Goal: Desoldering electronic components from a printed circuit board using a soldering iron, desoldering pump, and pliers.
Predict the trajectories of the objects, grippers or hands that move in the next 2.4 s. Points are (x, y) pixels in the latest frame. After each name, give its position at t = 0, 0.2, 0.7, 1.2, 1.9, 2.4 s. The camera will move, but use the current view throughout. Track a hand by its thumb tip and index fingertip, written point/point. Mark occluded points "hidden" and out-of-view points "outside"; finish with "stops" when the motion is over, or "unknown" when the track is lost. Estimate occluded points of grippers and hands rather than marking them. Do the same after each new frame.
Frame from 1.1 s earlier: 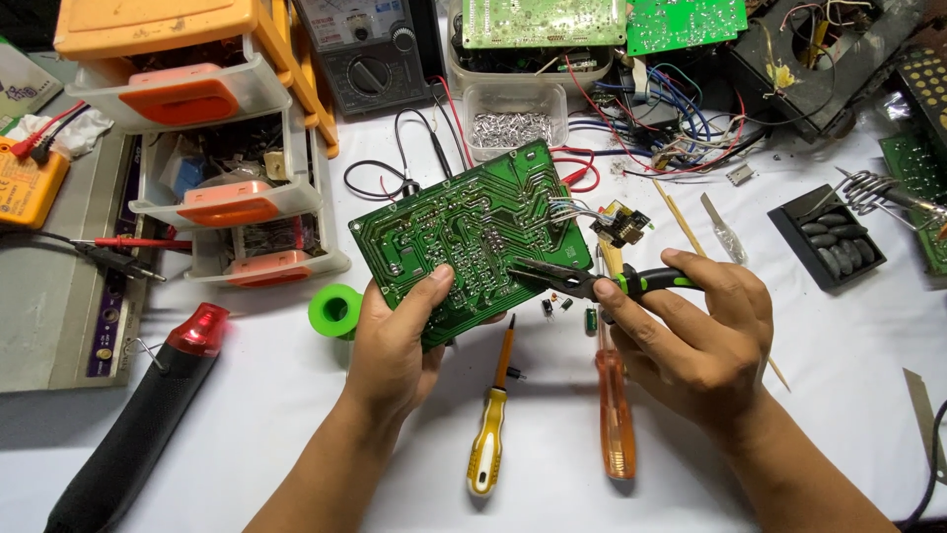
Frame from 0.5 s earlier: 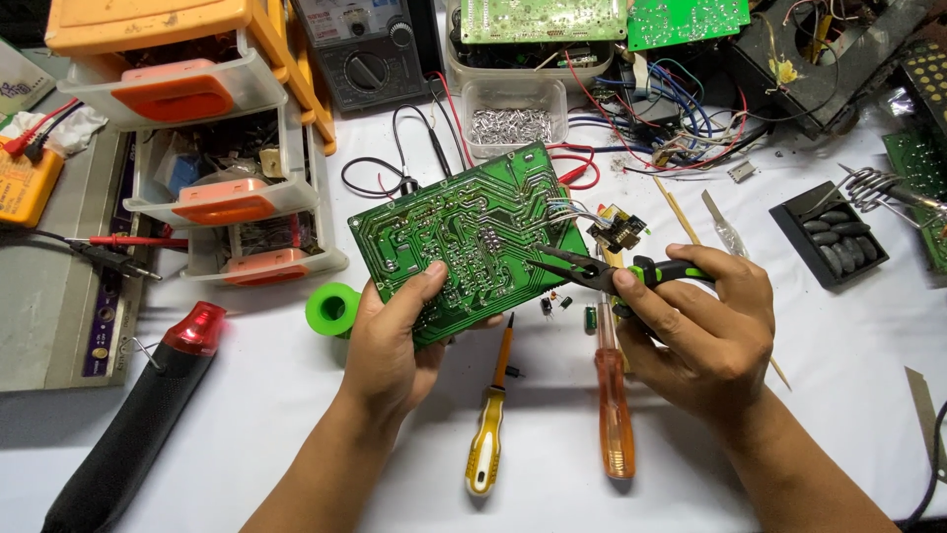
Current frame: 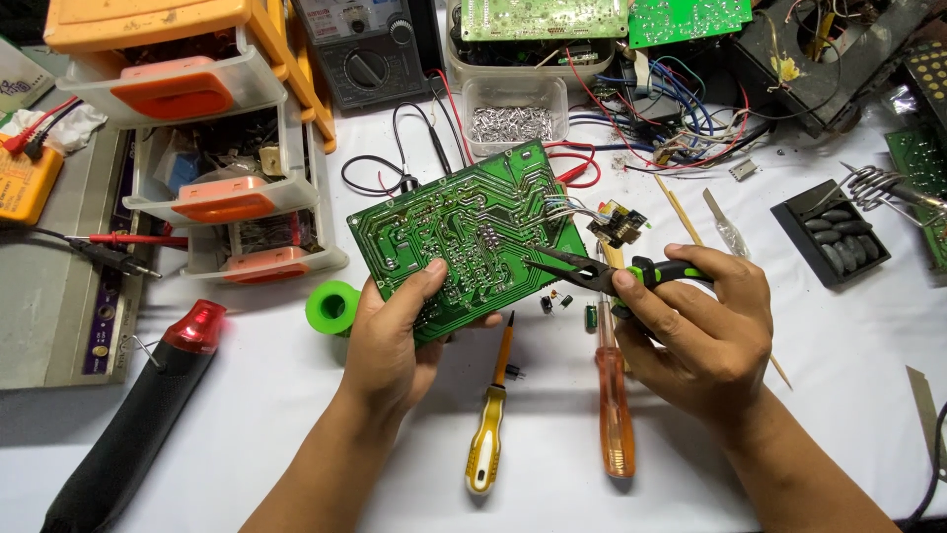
green printed circuit board: (469, 238) (468, 237) (465, 236) (465, 234) (463, 229) (447, 221)
green and black needle-nose pliers: (618, 277) (610, 281) (602, 285) (598, 287) (595, 290) (606, 292)
left hand: (442, 266)/(448, 238) (439, 265)/(444, 239) (439, 265)/(434, 229) (442, 266)/(437, 246) (439, 269)/(432, 236) (417, 253)/(412, 217)
right hand: (631, 294)/(620, 277) (616, 300)/(609, 282) (613, 305)/(599, 287) (606, 308)/(590, 290) (602, 320)/(592, 288) (630, 312)/(612, 288)

